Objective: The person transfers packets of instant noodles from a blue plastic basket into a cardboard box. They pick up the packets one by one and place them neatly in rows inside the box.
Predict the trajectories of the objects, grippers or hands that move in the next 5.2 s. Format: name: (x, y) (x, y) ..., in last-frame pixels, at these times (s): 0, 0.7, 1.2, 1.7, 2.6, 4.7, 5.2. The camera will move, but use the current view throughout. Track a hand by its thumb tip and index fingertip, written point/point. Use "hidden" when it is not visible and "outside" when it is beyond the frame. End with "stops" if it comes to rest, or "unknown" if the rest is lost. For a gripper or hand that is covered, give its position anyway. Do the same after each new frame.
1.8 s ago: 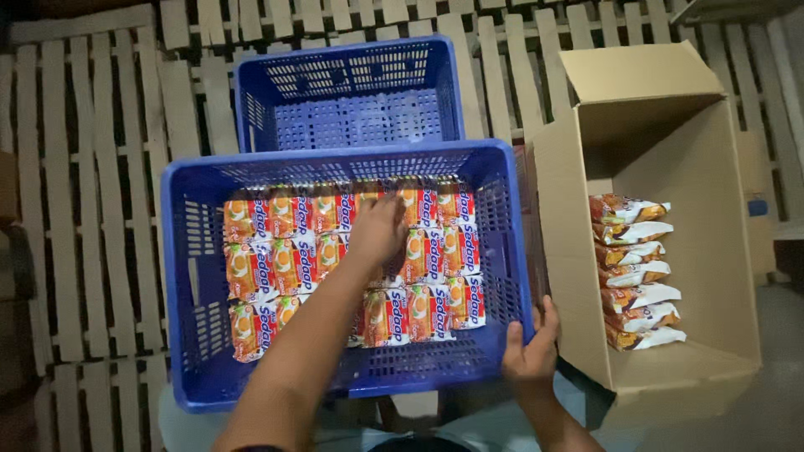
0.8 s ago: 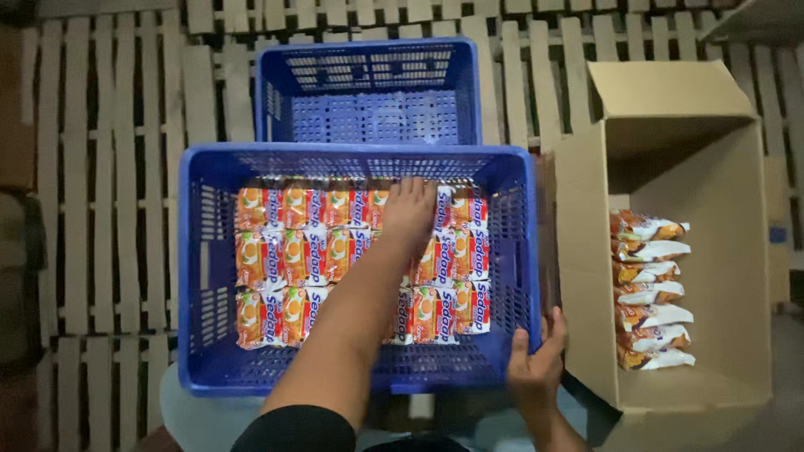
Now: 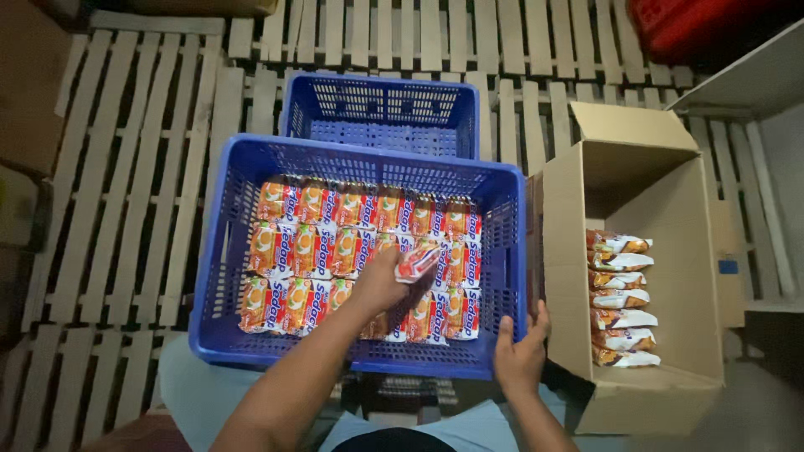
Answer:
blue plastic basket with noodle packets: (362, 257) (345, 279) (345, 279) (345, 279) (343, 260) hidden (346, 227)
orange and white Sedaap noodle packet: (418, 262) (401, 321) (382, 329) (390, 327) (663, 253) (620, 225) (618, 225)
left hand: (408, 288)/(404, 277) (396, 318)/(388, 323) (384, 344)/(379, 335) (392, 352)/(372, 332) (420, 393)/(426, 348) unknown
right hand: (510, 325)/(544, 309) (463, 335)/(483, 313) (433, 322)/(423, 324) (471, 348)/(473, 309) (687, 300)/(686, 256) (578, 229)/(570, 227) (581, 238)/(595, 206)

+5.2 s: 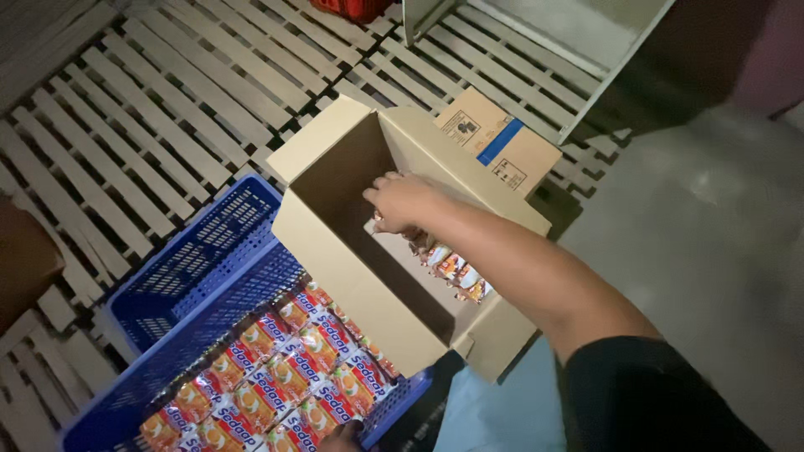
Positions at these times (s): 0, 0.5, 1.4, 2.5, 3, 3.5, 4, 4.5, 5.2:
blue plastic basket with noodle packets: (251, 377) (228, 397) (240, 430) (230, 402) (230, 398) (237, 410) (242, 418) outside outside
orange and white Sedaap noodle packet: (323, 339) (323, 339) (323, 339) (323, 339) (326, 340) (326, 371) outside outside outside
left hand: (383, 451)/(364, 425) (376, 447)/(360, 419) outside/(363, 436) (325, 372)/(312, 358) (336, 343)/(310, 327) (336, 396)/(319, 384) outside outside outside
right hand: (374, 236)/(367, 200) (346, 437)/(319, 402) (387, 349)/(397, 309) (398, 334)/(409, 305) (396, 336)/(400, 306) (395, 336)/(401, 310) (388, 352)/(401, 311) (360, 393)/(340, 402) (389, 430)/(333, 432)

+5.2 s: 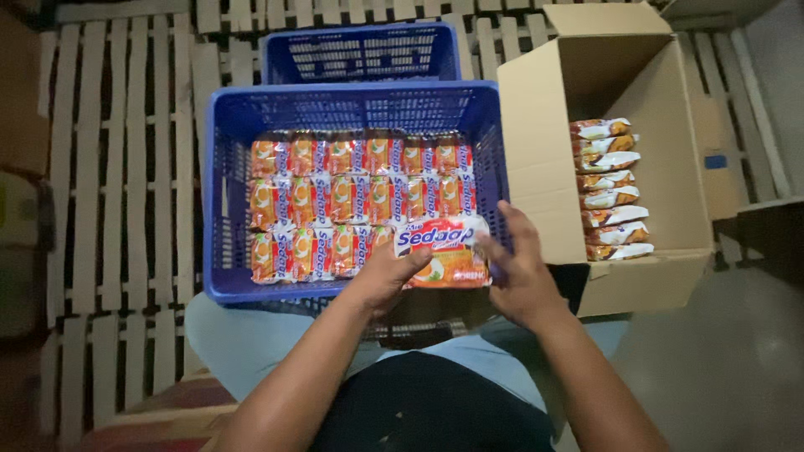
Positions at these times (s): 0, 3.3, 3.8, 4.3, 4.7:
blue plastic basket with noodle packets: (358, 192) hidden hidden (366, 176) (360, 200)
orange and white Sedaap noodle packet: (442, 252) hidden (601, 111) stops
right hand: (487, 281)/(477, 241) (572, 106)/(595, 78) (550, 232)/(538, 205) (486, 249)/(507, 226) (516, 239)/(537, 226)

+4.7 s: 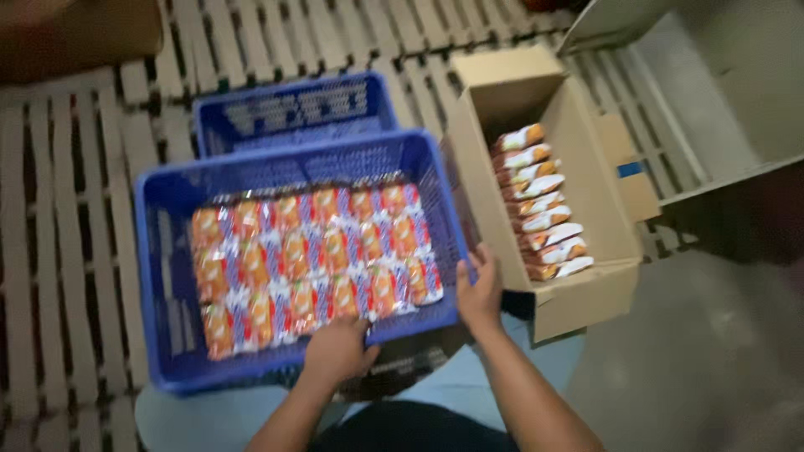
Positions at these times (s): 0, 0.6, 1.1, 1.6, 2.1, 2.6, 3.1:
blue plastic basket with noodle packets: (301, 260) (305, 238) (312, 231) (323, 236) (313, 249) (299, 251) (299, 251)
orange and white Sedaap noodle packet: (389, 289) (389, 289) (395, 287) (397, 291) (389, 296) (322, 299) (327, 293)
left hand: (379, 353)/(363, 336) (393, 367)/(371, 340) (404, 283)/(397, 266) (398, 299)/(393, 278) (391, 323)/(377, 297) (313, 312)/(297, 292) (314, 307)/(300, 292)
right hand: (463, 269)/(481, 252) (462, 272)/(485, 250) (463, 274)/(486, 250) (458, 274)/(484, 250) (455, 278)/(480, 249) (427, 292)/(446, 266) (378, 334)/(357, 271)

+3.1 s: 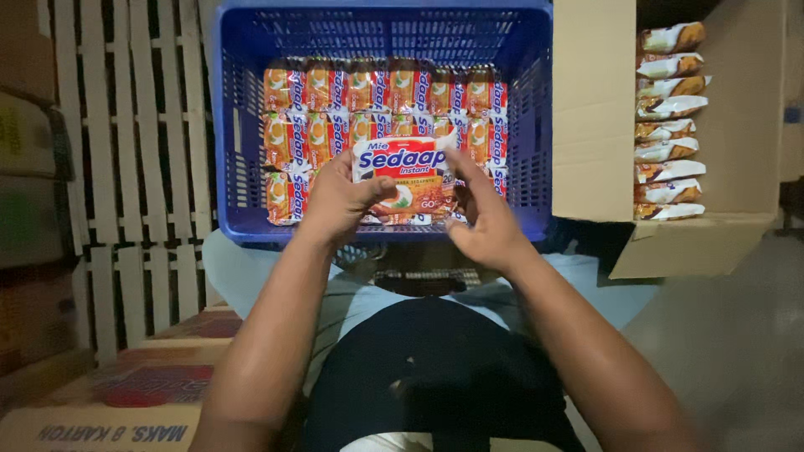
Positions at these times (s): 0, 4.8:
orange and white Sedaap noodle packet: (404, 176) (682, 17)
right hand: (453, 229)/(450, 154) (630, 133)/(640, 142)

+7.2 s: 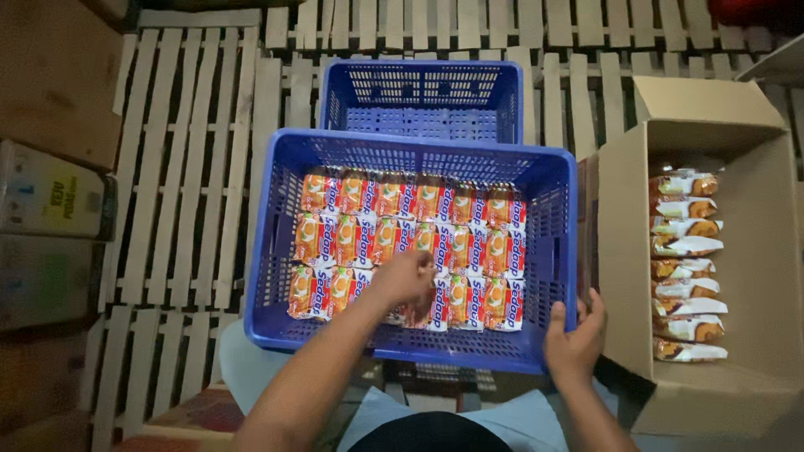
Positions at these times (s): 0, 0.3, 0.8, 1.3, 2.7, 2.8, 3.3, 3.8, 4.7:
blue plastic basket with noodle packets: (415, 249) (414, 248) (413, 248) (417, 249) (402, 281) (402, 281) (399, 263) (408, 232) (414, 233)
orange and white Sedaap noodle packet: (433, 201) (433, 201) (433, 199) (432, 199) (440, 308) (460, 326) (713, 383) (697, 365) (665, 349)
left hand: (437, 276)/(434, 270) (422, 256)/(444, 207) (433, 212)/(439, 199) (436, 229)/(444, 187) (408, 294)/(422, 324) (436, 308)/(440, 317) (445, 348)/(439, 323) (428, 346)/(424, 331) (428, 350)/(419, 343)
right hand: (561, 311)/(595, 297) (560, 317)/(595, 302) (561, 318)/(591, 299) (563, 319)/(588, 300) (484, 359)/(515, 320) (487, 365)/(489, 346) (715, 437)/(746, 395) (746, 409)/(682, 351) (682, 342)/(690, 370)

